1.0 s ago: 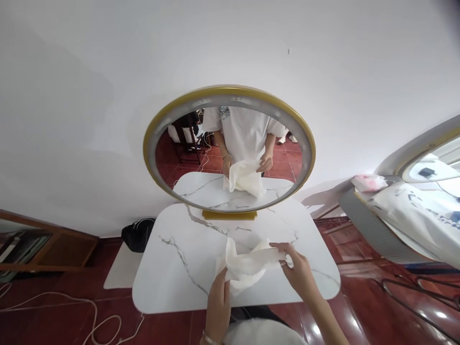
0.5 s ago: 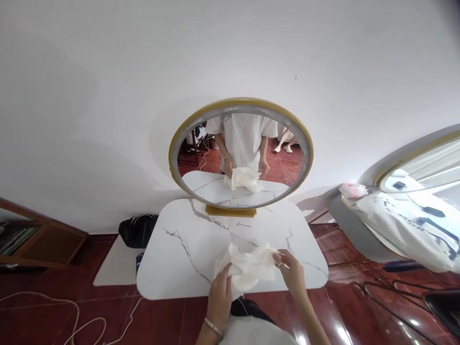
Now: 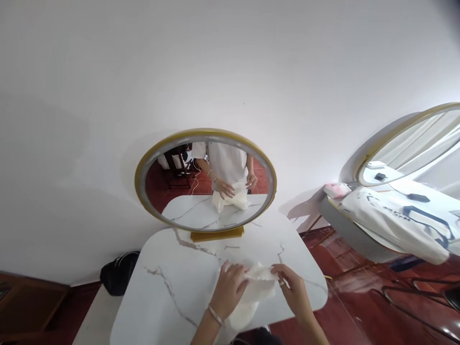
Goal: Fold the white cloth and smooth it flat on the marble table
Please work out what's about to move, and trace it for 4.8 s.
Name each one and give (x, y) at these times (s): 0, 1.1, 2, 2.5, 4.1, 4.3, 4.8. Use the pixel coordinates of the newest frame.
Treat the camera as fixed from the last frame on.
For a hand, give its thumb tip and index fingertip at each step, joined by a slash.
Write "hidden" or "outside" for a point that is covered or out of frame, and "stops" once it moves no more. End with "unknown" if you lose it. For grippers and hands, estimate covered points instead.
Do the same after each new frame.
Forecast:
white cloth: (250, 292) (275, 265) (292, 233) (305, 274) (269, 248) (275, 260) (272, 242)
left hand: (244, 281)/(251, 274) (244, 265)/(241, 273) (241, 245)/(236, 250) (247, 251)/(252, 253) (265, 236)/(261, 225) (269, 256)/(264, 239) (268, 237)/(261, 224)
right hand: (279, 277)/(272, 274) (310, 233)/(307, 234) (343, 220)/(341, 219) (350, 229)/(354, 221) (263, 226)/(261, 217) (269, 242)/(266, 228) (272, 220)/(271, 211)

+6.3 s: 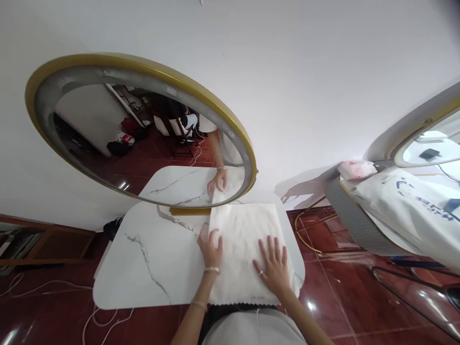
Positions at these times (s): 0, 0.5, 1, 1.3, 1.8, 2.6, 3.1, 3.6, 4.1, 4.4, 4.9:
white cloth: (246, 251) (247, 251) (214, 254) (193, 255) (188, 254) (189, 256) (191, 255) (193, 256) (156, 258) (156, 257) (143, 260)
left hand: (221, 236)/(220, 230) (236, 222)/(233, 210) (207, 225)/(198, 212) (189, 225)/(186, 213) (214, 227)/(217, 213) (215, 229)/(218, 215) (214, 230)/(217, 215) (215, 231)/(219, 217) (180, 234)/(185, 219) (184, 237)/(188, 221) (147, 243)/(148, 229)
right hand: (256, 259)/(261, 241) (254, 260)/(258, 240) (224, 264)/(226, 243) (202, 263)/(205, 243) unknown

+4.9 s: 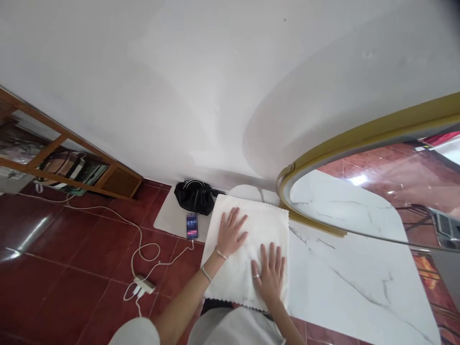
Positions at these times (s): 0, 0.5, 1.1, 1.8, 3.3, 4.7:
white cloth: (248, 249) (254, 217) (255, 265) (239, 248) (344, 288) outside
left hand: (248, 231)/(249, 216) (256, 202)/(255, 190) (249, 260)/(245, 238) (224, 249)/(227, 233) (346, 275)/(362, 268) outside
right hand: (255, 261)/(264, 245) (259, 203)/(265, 190) (256, 261)/(254, 245) (239, 242)/(233, 231) (327, 295)/(322, 277) outside

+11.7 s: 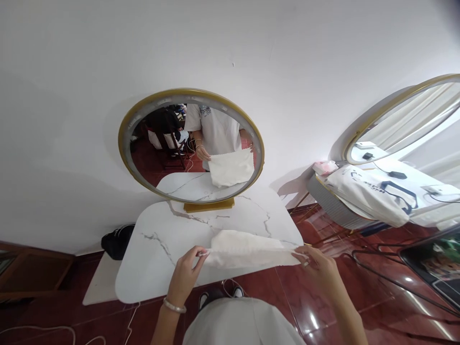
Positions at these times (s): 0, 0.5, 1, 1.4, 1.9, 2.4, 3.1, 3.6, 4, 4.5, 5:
white cloth: (248, 251) (235, 258) (224, 273) (269, 289) (264, 239) (258, 243) (260, 236) (257, 217) (262, 222) (259, 211) (261, 206)
left hand: (207, 254)/(206, 256) (189, 272)/(190, 278) (169, 284)/(168, 292) (198, 262)/(205, 276) (243, 235)/(240, 227) (229, 219)/(230, 219) (247, 213)/(238, 203) (249, 196)/(247, 193) (261, 216)/(257, 204) (256, 203)/(251, 194) (256, 220)/(252, 209)
right hand: (296, 255)/(295, 255) (288, 273)/(284, 273) (308, 297)/(305, 291) (342, 273)/(337, 265) (288, 223)/(284, 213) (282, 220)/(281, 213) (260, 216)/(261, 207) (253, 196)/(252, 188) (264, 212)/(263, 203) (259, 197)/(258, 189) (270, 204)/(271, 195)

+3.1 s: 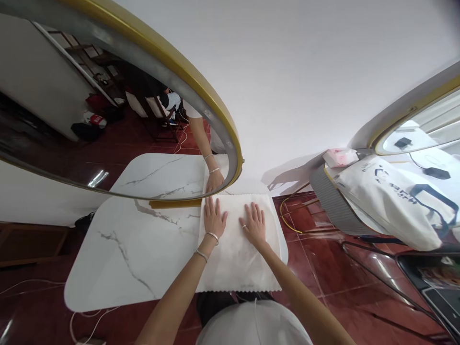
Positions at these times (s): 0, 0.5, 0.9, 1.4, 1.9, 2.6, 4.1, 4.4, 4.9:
white cloth: (237, 241) (240, 215) (243, 224) (242, 210) (245, 203) (242, 209) (215, 248) (193, 248) (183, 244)
left hand: (226, 211)/(218, 199) (232, 190)/(232, 185) (243, 217)/(241, 202) (239, 200)/(235, 188) (236, 221)/(234, 207) (233, 228)/(233, 218) (206, 222)/(201, 206) (186, 221)/(186, 208) (220, 220)/(219, 203)
right hand: (242, 217)/(245, 205) (238, 190)/(239, 179) (247, 212)/(249, 199) (245, 192)/(245, 181) (257, 202)/(261, 189) (266, 208)/(265, 200) (229, 241)/(231, 224) (208, 242)/(208, 226) (204, 265)/(205, 246)

